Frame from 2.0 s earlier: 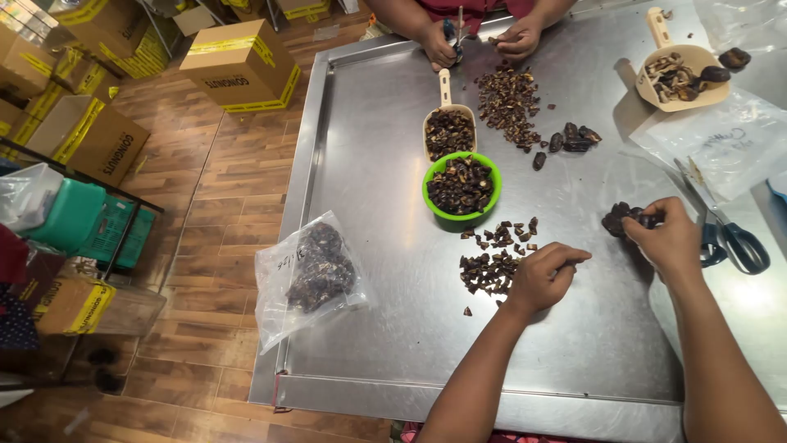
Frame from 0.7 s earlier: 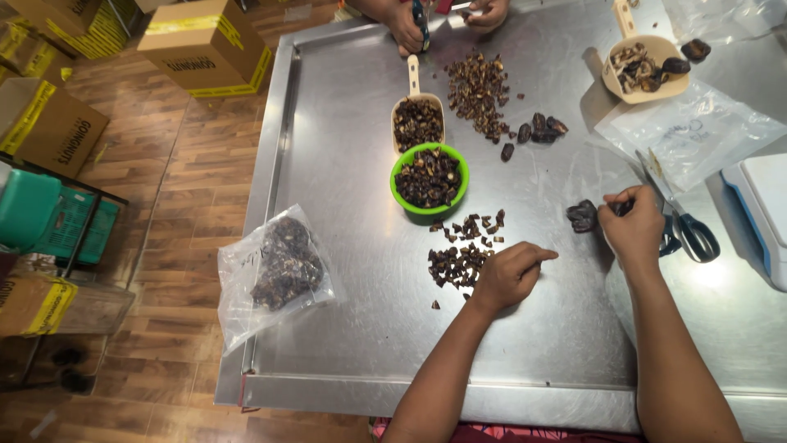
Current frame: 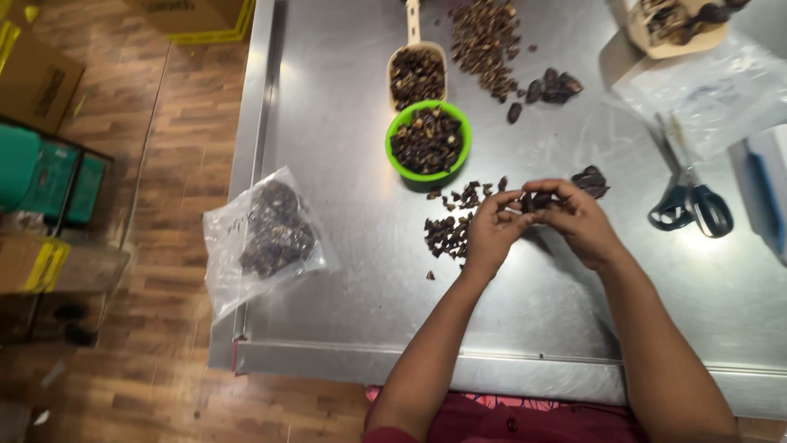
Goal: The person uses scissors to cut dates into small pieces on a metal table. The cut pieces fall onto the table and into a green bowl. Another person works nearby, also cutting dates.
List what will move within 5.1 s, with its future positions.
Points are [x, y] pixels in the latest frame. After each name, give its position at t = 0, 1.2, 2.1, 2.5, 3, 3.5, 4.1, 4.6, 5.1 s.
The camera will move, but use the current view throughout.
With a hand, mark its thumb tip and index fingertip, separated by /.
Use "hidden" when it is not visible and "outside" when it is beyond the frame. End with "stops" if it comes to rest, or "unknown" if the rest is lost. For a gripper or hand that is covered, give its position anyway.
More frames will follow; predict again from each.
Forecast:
dark brown date: [529, 202] [517, 212] [509, 212] [510, 211] [518, 214] [522, 225] [516, 220] [517, 220] [519, 212]
left hand: [530, 217]/[518, 193] [512, 212]/[513, 197] [508, 220]/[506, 205] [502, 218]/[509, 205] [517, 217]/[515, 215] [515, 218]/[521, 218] [511, 215]/[515, 217] [498, 216]/[505, 214] [513, 218]/[507, 198]
right hand: [532, 215]/[529, 183] [522, 223]/[527, 209] [516, 224]/[520, 219] [514, 224]/[524, 212] [518, 219]/[525, 209] [531, 215]/[529, 213] [525, 216]/[522, 210] [532, 219]/[526, 212] [522, 225]/[525, 206]

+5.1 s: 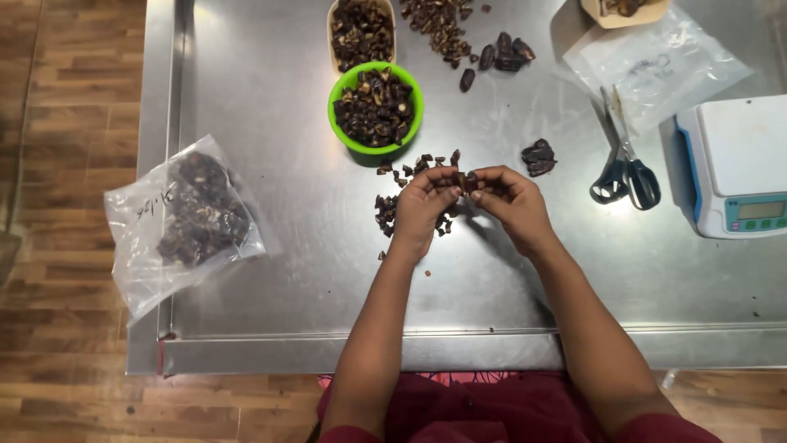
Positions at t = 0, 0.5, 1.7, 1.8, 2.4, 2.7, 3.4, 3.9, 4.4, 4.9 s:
blue-handled scissors: [623, 154] [623, 154] [623, 154] [623, 154] [623, 154] [623, 154] [620, 149] [600, 133] [591, 126] [625, 141]
dark brown date: [466, 182] [460, 180] [423, 157] [419, 154] [416, 157] [415, 158] [411, 156] [410, 152] [415, 154] [406, 161]
empty clear plastic bag: [652, 71] [652, 71] [652, 71] [652, 71] [652, 71] [652, 71] [652, 71] [591, 84] [572, 96] [600, 84]
left hand: [460, 189]/[454, 168] [464, 189]/[453, 174] [423, 164]/[417, 147] [421, 163]/[416, 144] [417, 169]/[408, 148] [417, 171]/[406, 151] [415, 166]/[404, 163] [410, 164]/[400, 160] [415, 165]/[407, 159] [405, 170]/[397, 165]
right hand: [469, 197]/[473, 176] [464, 195]/[475, 177] [633, 180]/[653, 169] [624, 186]/[644, 182] [615, 145]/[647, 121] [577, 201]/[583, 118] [602, 190]/[643, 185] [590, 183]/[588, 175] [599, 142]/[577, 164] [615, 135]/[610, 160]

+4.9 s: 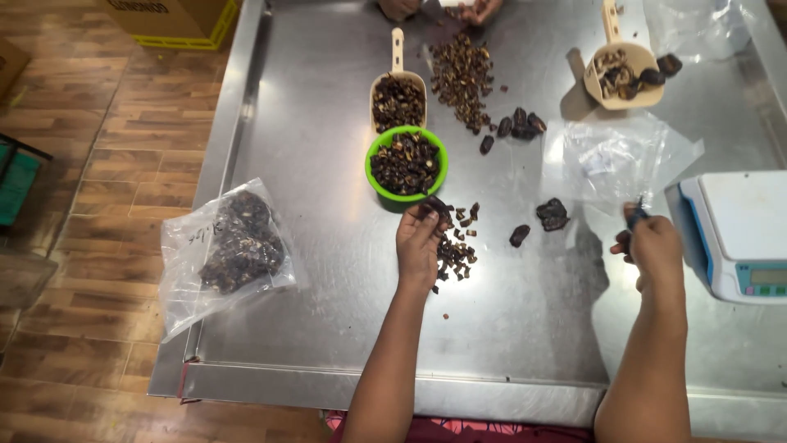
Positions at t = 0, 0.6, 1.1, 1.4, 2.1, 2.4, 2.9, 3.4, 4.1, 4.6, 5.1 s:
blue-handled scissors: [638, 209] [481, 232] [482, 236] [479, 235] [473, 240] [467, 240] [460, 242] [457, 243] [472, 241] stops
left hand: [435, 215]/[428, 210] [446, 208]/[439, 206] [454, 220]/[449, 213] [450, 213]/[445, 210] [437, 213]/[434, 210] [433, 213]/[432, 205] [434, 214]/[431, 203] [431, 217]/[427, 206] [437, 210]/[433, 202] [444, 216]/[440, 208] [445, 216]/[442, 211]
right hand: [629, 203]/[625, 225] [484, 262]/[496, 249] [483, 273]/[499, 254] [482, 264]/[496, 253] [478, 270]/[489, 269] [475, 269]/[484, 274] [479, 271]/[478, 279] [482, 271]/[463, 278] [500, 271]/[481, 269] [468, 278]/[487, 258] [463, 275]/[483, 259]

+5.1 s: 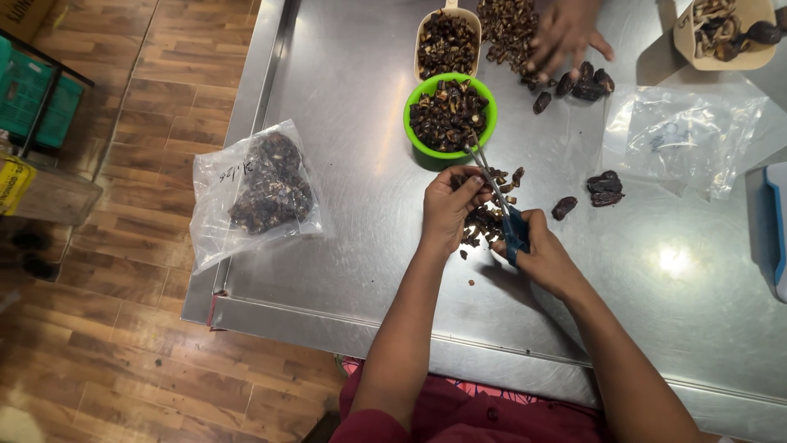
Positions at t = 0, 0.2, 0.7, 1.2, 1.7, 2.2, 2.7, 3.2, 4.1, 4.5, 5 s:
blue-handled scissors: [504, 207] [503, 203] [505, 202] [500, 204] [497, 203] [500, 206] [497, 206] [498, 203] [502, 207] [526, 197] [508, 201]
dark brown date: [475, 183] [474, 180] [473, 177] [466, 181] [473, 181] [479, 190] [473, 184] [470, 179] [475, 185] [464, 172] [469, 161]
left hand: [481, 178]/[478, 172] [481, 176]/[479, 171] [477, 172]/[477, 168] [469, 175]/[468, 167] [477, 175]/[471, 173] [488, 181]/[483, 178] [481, 175]/[476, 174] [476, 169]/[472, 167] [479, 176]/[484, 183] [467, 188]/[461, 155] [460, 168]/[460, 155]
right hand: [494, 243]/[516, 228] [493, 239]/[505, 228] [500, 236]/[512, 228] [496, 238]/[514, 227] [494, 240]/[511, 228] [486, 251]/[512, 234] [489, 236]/[506, 233] [491, 236]/[504, 242] [531, 227]/[498, 242] [529, 219]/[517, 225] [500, 232]/[520, 226]

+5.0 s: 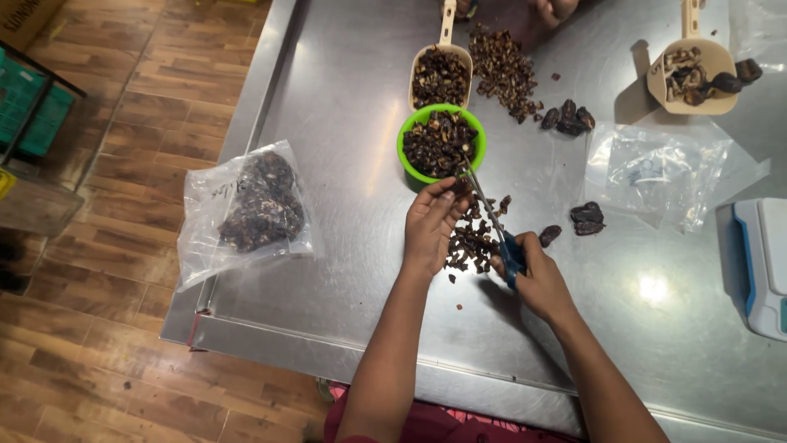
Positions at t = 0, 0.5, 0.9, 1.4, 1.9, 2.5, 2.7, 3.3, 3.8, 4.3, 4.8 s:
blue-handled scissors: [498, 228] [492, 230] [489, 227] [488, 229] [486, 225] [486, 230] [487, 230] [492, 230] [489, 232] [491, 239] [477, 247]
dark brown date: [460, 188] [465, 209] [459, 203] [458, 202] [458, 202] [460, 209] [461, 208] [462, 206] [465, 211] [463, 207] hidden
left hand: [451, 195]/[451, 182] [472, 206]/[465, 198] [464, 199]/[458, 187] [457, 198]/[455, 188] [461, 200]/[456, 188] [464, 202]/[458, 196] [462, 200]/[456, 195] [464, 201]/[458, 197] [468, 204]/[464, 201] [462, 202]/[460, 197] [447, 207]/[455, 181]
right hand: [490, 258]/[510, 252] [486, 262]/[504, 252] [484, 260]/[500, 259] [483, 262]/[497, 261] [479, 262]/[503, 249] [480, 266]/[497, 260] [481, 265]/[498, 262] [485, 263]/[504, 254] [483, 266]/[500, 258] [488, 264]/[501, 268] [495, 267]/[481, 281]

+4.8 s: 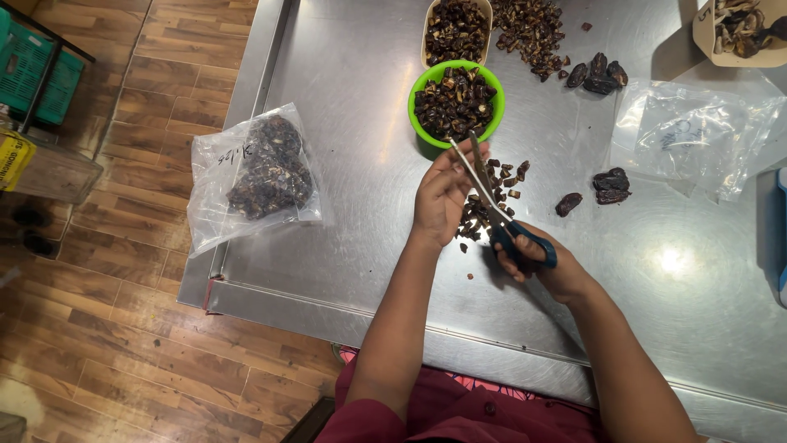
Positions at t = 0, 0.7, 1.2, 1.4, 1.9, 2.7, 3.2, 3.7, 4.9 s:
blue-handled scissors: [496, 214] [537, 196] [583, 175] [596, 186] [598, 175] [595, 171] [590, 171] [588, 173] [606, 171]
reddish-brown date: [568, 204] [568, 204] [565, 211] [559, 207] [533, 193] [540, 198] stops
left hand: [464, 171]/[473, 142] [478, 168]/[483, 176] [467, 164]/[478, 160] [485, 172]/[487, 164] [533, 200]/[526, 180] [542, 205]/[536, 186] [540, 206]/[535, 187] [545, 219]/[536, 192] [520, 183]/[532, 186]
right hand: [515, 235]/[499, 250] [532, 230]/[529, 219] [580, 204]/[600, 196] [570, 208]/[592, 196] [541, 206]/[562, 195] [542, 209]/[564, 191] [543, 204]/[568, 192] [546, 205]/[568, 195] [552, 195]/[578, 190]

